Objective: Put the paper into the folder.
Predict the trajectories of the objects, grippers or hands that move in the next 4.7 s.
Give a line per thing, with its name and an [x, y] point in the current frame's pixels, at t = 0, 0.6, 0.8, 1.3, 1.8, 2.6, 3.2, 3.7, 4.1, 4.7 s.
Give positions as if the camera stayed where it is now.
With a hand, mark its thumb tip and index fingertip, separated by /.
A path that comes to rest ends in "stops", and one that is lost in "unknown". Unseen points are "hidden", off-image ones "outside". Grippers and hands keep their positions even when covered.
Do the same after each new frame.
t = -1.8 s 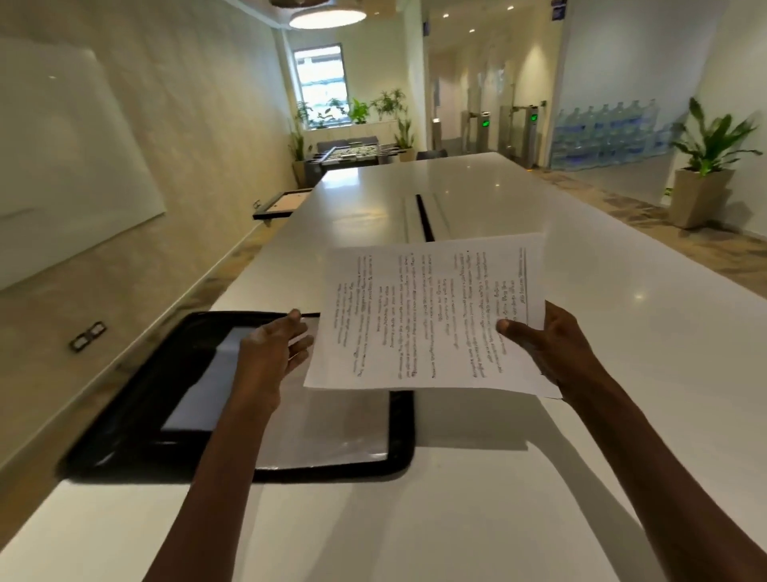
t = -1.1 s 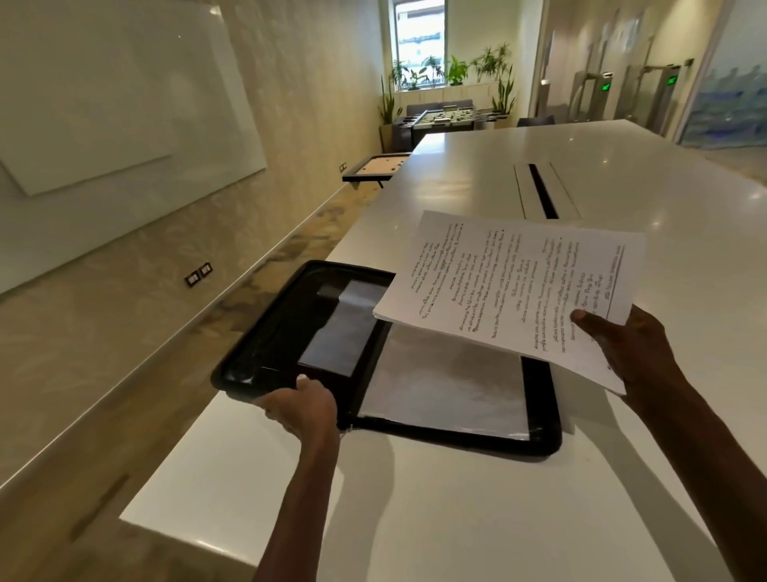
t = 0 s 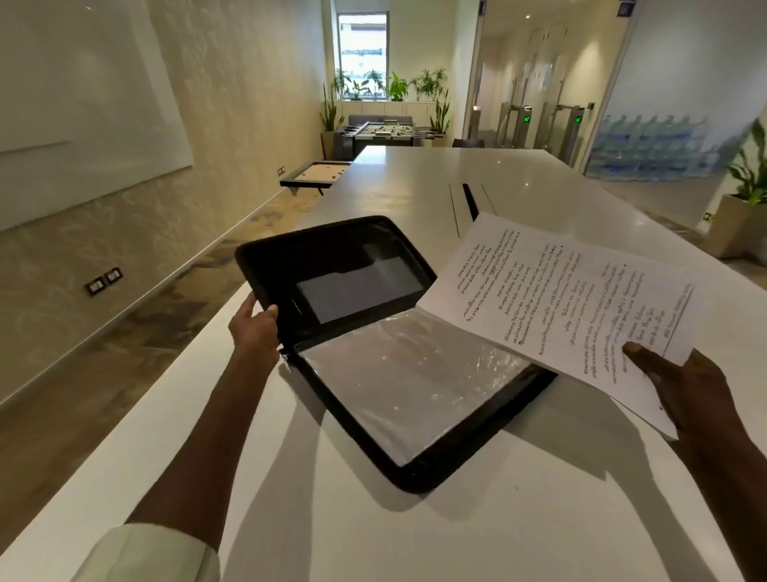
stack of handwritten paper: [561, 306] [593, 324] [585, 324] [573, 313] [591, 312] [634, 323] [699, 354] [655, 372] [626, 389] [627, 390]
black zip folder with blue stripe: [372, 330] [408, 323] [421, 328] [425, 337] stops
left hand: [278, 311]/[259, 291] [325, 272]/[322, 256] [340, 277]/[339, 262] [419, 320]/[418, 308] [532, 410]/[502, 387] [511, 389]/[504, 382] [505, 369]/[489, 361] [519, 373]/[514, 365] [519, 391]/[512, 389] [507, 358]/[503, 351]
right hand: [632, 348]/[644, 325] [662, 363]/[675, 349] [654, 360]/[667, 344] [646, 355]/[654, 337] [657, 359]/[666, 337] [703, 368]/[720, 344] [755, 391]/outside [723, 400]/[742, 382] [704, 411]/[712, 388] [699, 410]/[704, 380]

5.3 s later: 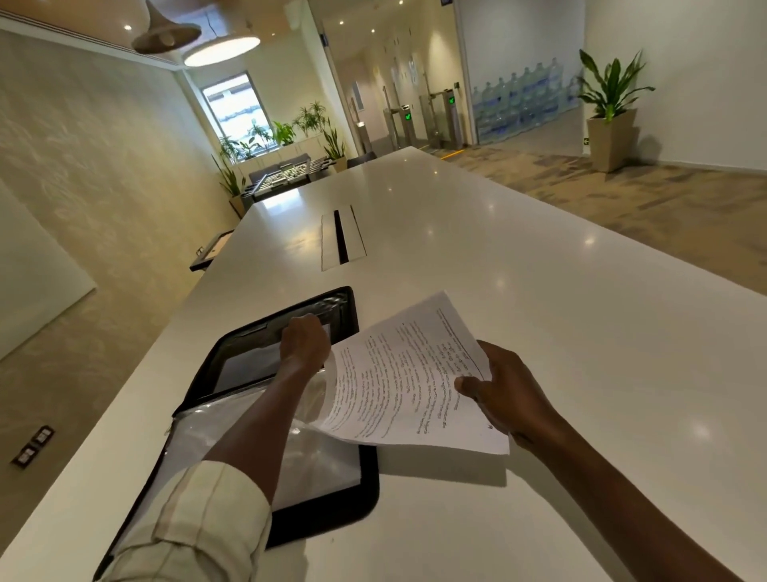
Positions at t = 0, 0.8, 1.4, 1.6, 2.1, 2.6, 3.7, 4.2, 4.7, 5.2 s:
stack of handwritten paper: [401, 384] [402, 398] [411, 399] [403, 398] [376, 413] [366, 414] [297, 434] [278, 440] [254, 448] [233, 455]
left hand: [315, 332]/[315, 337] [316, 456]/[293, 430] [343, 456]/[335, 452] [347, 459]/[341, 454] [352, 459]/[343, 454] [347, 453]/[341, 457] [340, 452]/[336, 459] [341, 447]/[335, 457] [340, 432]/[330, 440] [334, 432]/[328, 434]
right hand: [461, 380]/[452, 346] [458, 394]/[464, 369] [469, 388]/[468, 368] [462, 387]/[460, 366] [455, 393]/[459, 405] [471, 401]/[467, 396] [392, 419]/[389, 419] [379, 424]/[368, 427] [355, 438]/[342, 429] [356, 443]/[331, 436]

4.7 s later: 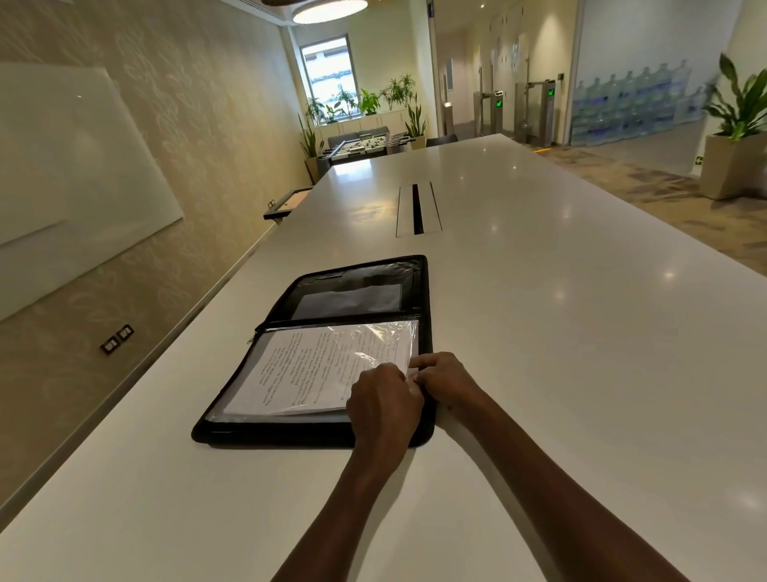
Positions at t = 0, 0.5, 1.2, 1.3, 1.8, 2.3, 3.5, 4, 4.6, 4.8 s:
stack of handwritten paper: [324, 370] [306, 371] [310, 369] [310, 369] [310, 369] [310, 369] [308, 372] [324, 378] stops
left hand: [412, 368]/[400, 374] [408, 367]/[400, 368] [409, 375]/[402, 381] [402, 377]/[399, 385] [315, 354]/[317, 368] [319, 359]/[307, 331] [253, 308]/[259, 313] [260, 300]/[263, 314] [267, 300]/[264, 306] [262, 297]/[260, 299]
right hand: [417, 381]/[406, 371] [419, 385]/[396, 374] [408, 403]/[402, 406] [401, 408]/[401, 413] [424, 407]/[427, 422] [351, 361]/[372, 327] [404, 301]/[398, 329] [419, 284]/[410, 304] [417, 274]/[412, 289] [418, 267]/[418, 281]

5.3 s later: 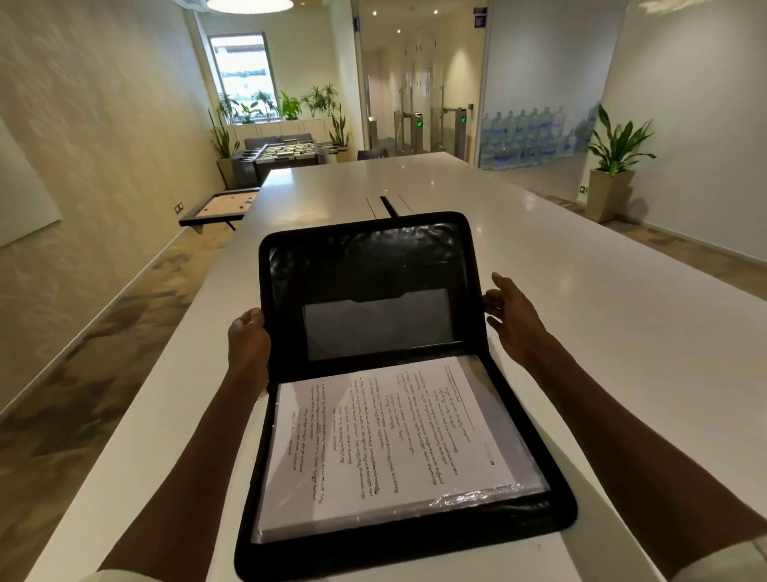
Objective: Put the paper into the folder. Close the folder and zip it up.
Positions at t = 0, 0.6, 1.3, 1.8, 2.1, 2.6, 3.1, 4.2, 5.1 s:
black zip folder with blue stripe: [383, 372] [383, 377] [387, 415] [398, 442] [393, 451] [393, 449] [393, 444] [418, 419] [450, 364]
left hand: [262, 318]/[272, 321] [220, 298]/[247, 304] [176, 350]/[229, 352] [191, 416]/[198, 399] [245, 456]/[250, 464] [272, 500]/[252, 471] [262, 483]/[265, 509] [289, 438]/[260, 440] [372, 412]/[366, 410]
right hand: [491, 278]/[484, 290] [513, 269]/[494, 274] [574, 302]/[537, 315] [546, 408]/[539, 398] [539, 463]/[537, 442] [535, 487]/[531, 471] [536, 480]/[561, 474] [423, 481]/[437, 484] [534, 347]/[524, 344]

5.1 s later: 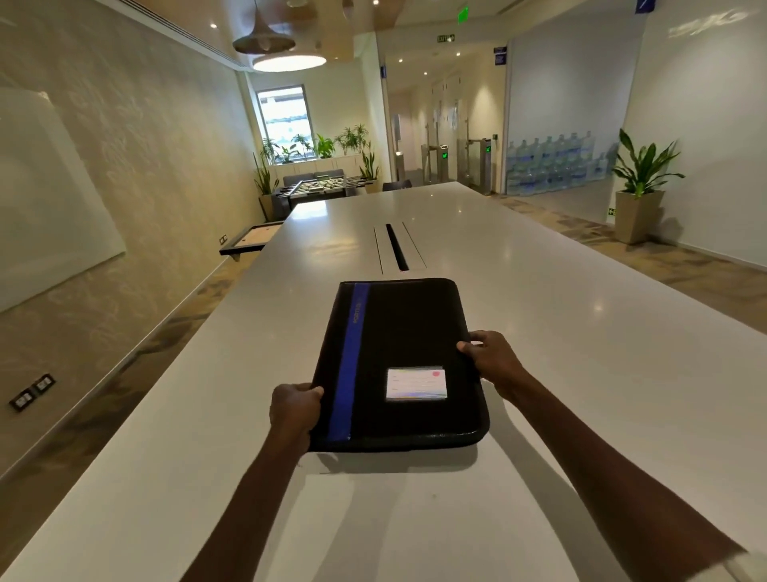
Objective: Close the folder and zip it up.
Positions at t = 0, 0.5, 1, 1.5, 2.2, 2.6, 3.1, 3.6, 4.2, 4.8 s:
black zip folder with blue stripe: [399, 360] [397, 389] [394, 391] [385, 393] [385, 394] [382, 397] [382, 397] [385, 393] stops
left hand: [321, 391]/[319, 391] [322, 422]/[322, 422] [324, 419]/[317, 420] [306, 437]/[308, 448] [291, 492]/[299, 477] [288, 494]/[297, 481] [294, 485]/[295, 457] [331, 469]/[332, 441] [392, 467]/[381, 416] [408, 458]/[404, 430]
right hand: [461, 343]/[457, 342] [454, 367]/[454, 374] [455, 368]/[455, 373] [411, 376]/[417, 367] [295, 514]/[317, 504] [308, 490]/[317, 511] [344, 474]/[352, 488] [362, 468]/[368, 482] [424, 459]/[432, 474] [476, 452]/[480, 467]

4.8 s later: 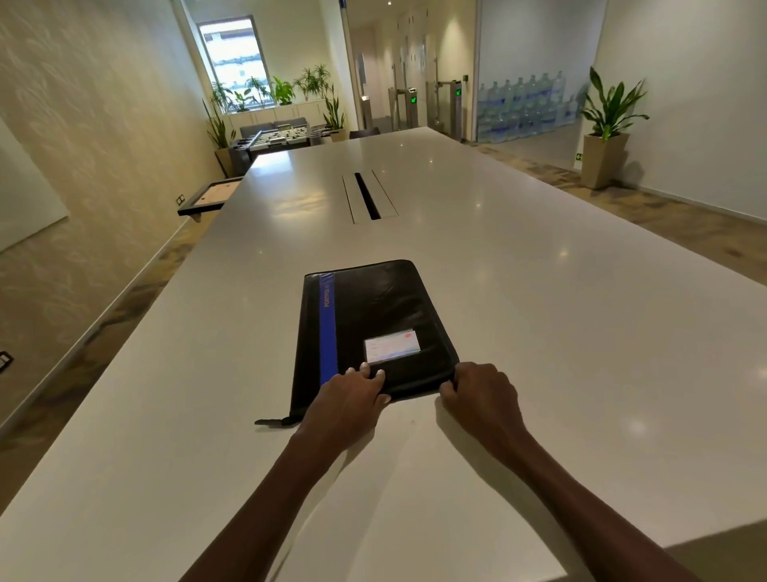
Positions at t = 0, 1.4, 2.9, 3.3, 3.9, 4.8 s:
left hand: [388, 391]/[383, 367] [448, 365]/[439, 350] [443, 298]/[422, 296] [429, 290]/[419, 293] [429, 291]/[423, 297] [416, 258]/[410, 260]
right hand: [451, 380]/[455, 393] [449, 315]/[450, 320] [434, 292]/[431, 293] [433, 289]/[432, 291] [422, 267]/[424, 268] [424, 264]/[414, 261]

